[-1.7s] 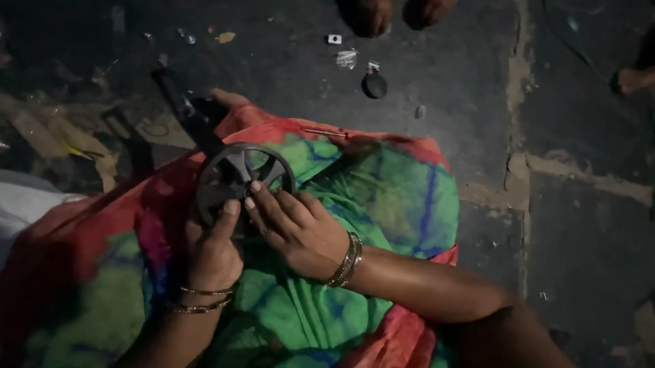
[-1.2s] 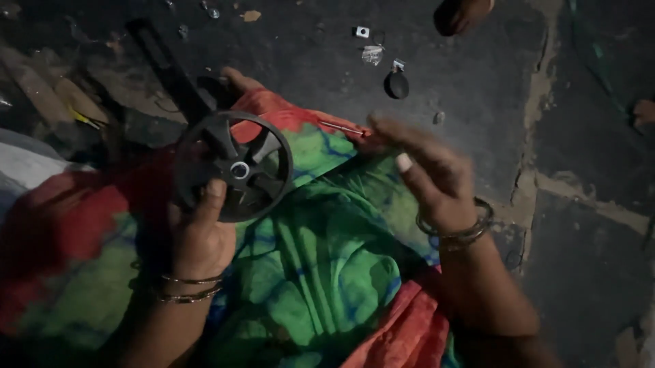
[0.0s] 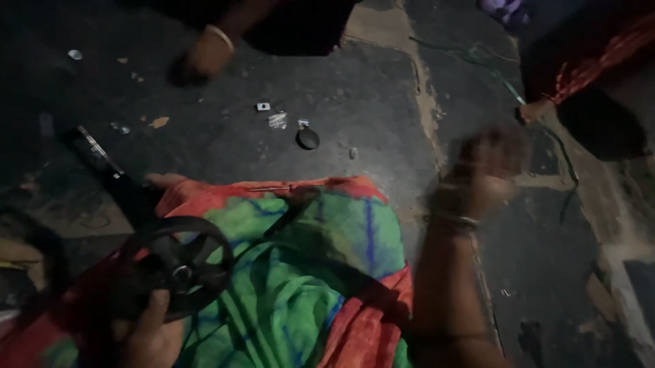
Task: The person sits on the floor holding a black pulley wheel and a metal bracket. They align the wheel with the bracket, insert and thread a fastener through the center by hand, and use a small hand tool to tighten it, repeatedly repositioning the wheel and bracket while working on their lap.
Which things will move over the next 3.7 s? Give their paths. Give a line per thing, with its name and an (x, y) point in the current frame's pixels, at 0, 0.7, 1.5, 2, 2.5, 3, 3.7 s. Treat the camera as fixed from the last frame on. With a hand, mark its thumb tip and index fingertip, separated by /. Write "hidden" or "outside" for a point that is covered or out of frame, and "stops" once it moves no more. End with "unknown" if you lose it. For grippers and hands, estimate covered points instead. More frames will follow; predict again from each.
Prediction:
thin metal pin: hidden (236, 246) (235, 241) (222, 254) (238, 239) (247, 239) (240, 251)
left hand: (149, 293)/(124, 269) (186, 292)/(169, 264) (192, 291)/(174, 271) (195, 285)/(175, 266) (174, 299)/(167, 266) (175, 306)/(158, 261) (197, 302)/(171, 272)
right hand: (448, 149)/(453, 135) (249, 239)/(245, 229) (249, 227)/(249, 221) (236, 238)/(234, 235) (253, 230)/(252, 226) (262, 232)/(261, 226) (249, 258)/(251, 252)

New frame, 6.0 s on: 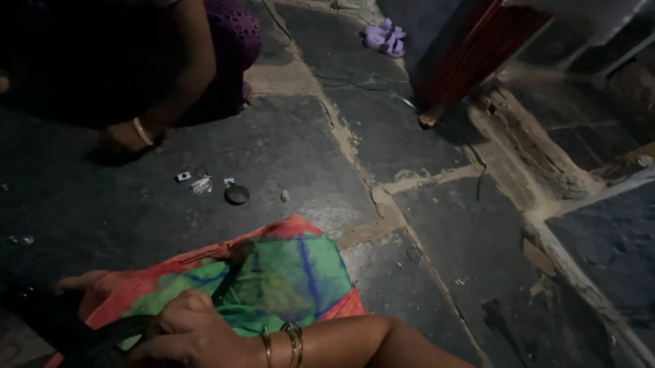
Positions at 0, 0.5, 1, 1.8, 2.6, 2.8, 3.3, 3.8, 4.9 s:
right hand: (154, 358)/(139, 360) outside outside/(148, 358) (189, 348)/(168, 348) (188, 354)/(178, 355) (189, 355)/(179, 357) (170, 359)/(156, 355) (164, 365)/(150, 367) outside

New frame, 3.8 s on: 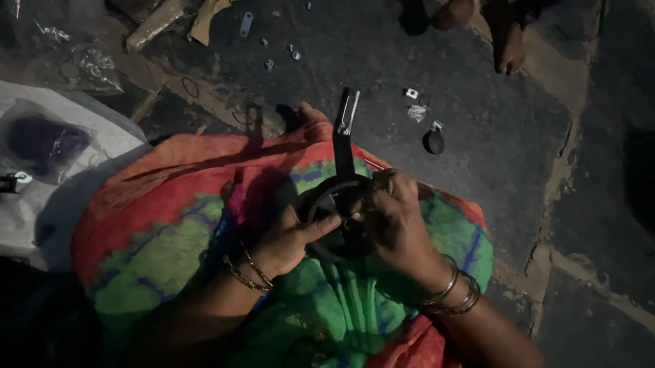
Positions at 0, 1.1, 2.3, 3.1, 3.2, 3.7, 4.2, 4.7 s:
black wheel on metal bracket: (340, 208) (332, 204) (329, 189) (325, 193) stops
thin metal pin: (348, 217) hidden (372, 206) hidden hidden hidden hidden hidden
left hand: (335, 221)/(342, 201) (335, 223)/(337, 187) (336, 218)/(304, 169) (333, 217)/(307, 175) (333, 217)/(306, 176) (332, 218)/(307, 177) (331, 220)/(308, 176) (332, 218)/(316, 179)
right hand: (359, 215)/(358, 207) (359, 217)/(358, 210) (382, 205)/(385, 202) (362, 206)/(354, 196) (360, 205)/(353, 194) (362, 202)/(351, 195) (362, 201)/(352, 200) (352, 206)/(341, 193)

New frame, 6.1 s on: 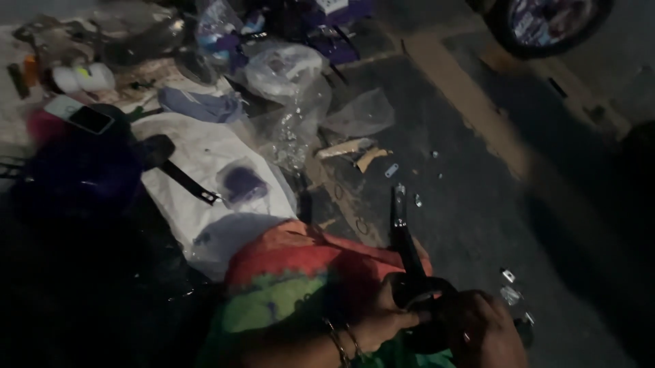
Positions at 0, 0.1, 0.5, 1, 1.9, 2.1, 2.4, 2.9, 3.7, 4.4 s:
black wheel on metal bracket: (425, 300) (426, 302) (428, 305) (430, 308) (427, 312) (423, 313) (429, 316) (435, 301) (438, 305) (433, 303)
left hand: (424, 319)/(420, 284) (423, 323)/(423, 286) (427, 320)/(423, 289) (431, 323)/(433, 297) (425, 329)/(428, 302) (422, 329)/(418, 294) (428, 334)/(420, 290) (439, 333)/(421, 272) stops
right hand: (451, 325)/(446, 304) (451, 327)/(444, 305) (464, 326)/(457, 304) (462, 327)/(453, 305) (449, 330)/(449, 311) (450, 341)/(447, 324) (473, 340)/(473, 328) outside (483, 357)/(482, 348) (469, 338)/(466, 323)

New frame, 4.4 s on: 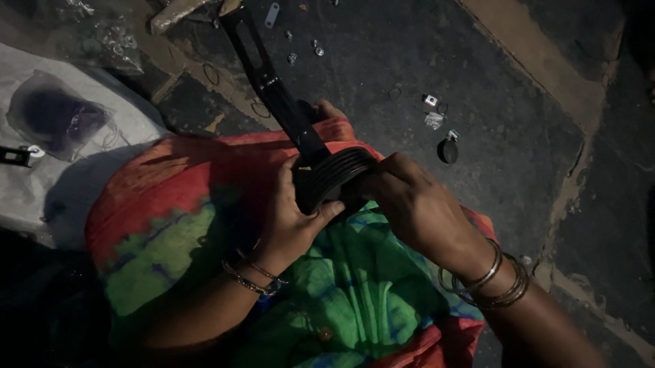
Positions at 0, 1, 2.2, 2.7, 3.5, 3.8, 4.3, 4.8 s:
black wheel on metal bracket: (332, 176) (335, 184) (327, 170) (316, 160) (311, 153) (323, 163) (337, 178) (338, 177)
thin metal pin: hidden hidden (366, 216) (345, 200) (327, 179) (359, 179) (395, 201) (368, 197)
left hand: (342, 204)/(310, 153) (344, 208)/(320, 159) (315, 179)/(312, 150) (290, 168)/(299, 142) (284, 157)/(303, 147) (305, 170)/(308, 150) (349, 211)/(309, 156) (346, 209)/(309, 154)
right hand: (372, 199)/(365, 185) (378, 199)/(363, 188) (378, 218)/(377, 214) (357, 214)/(372, 209) (339, 197)/(351, 203) (369, 192)/(379, 186) (409, 206)/(407, 200) (382, 200)/(384, 192)

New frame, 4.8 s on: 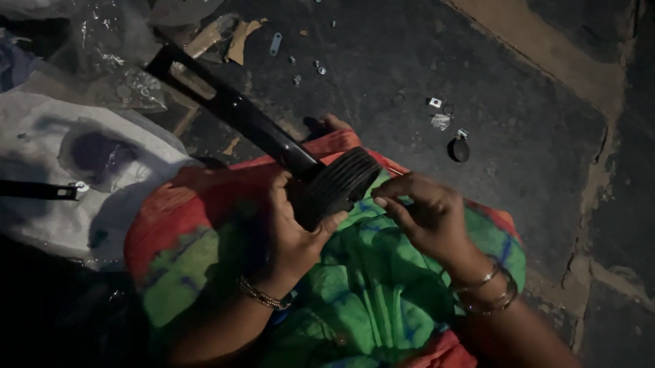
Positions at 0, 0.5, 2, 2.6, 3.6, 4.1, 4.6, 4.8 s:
black wheel on metal bracket: (334, 184) (334, 186) (334, 196) (334, 198) (335, 198) (337, 202) stops
left hand: (344, 215)/(304, 165) (345, 215)/(311, 165) (347, 218)/(320, 174) (346, 218)/(323, 177) (348, 222)/(321, 177) (348, 224)/(321, 181) stops
right hand: (381, 201)/(381, 193) (375, 201)/(367, 197) (368, 215)/(361, 210) (364, 219)/(356, 208) (373, 211)/(364, 206) (372, 223)/(362, 216) stops

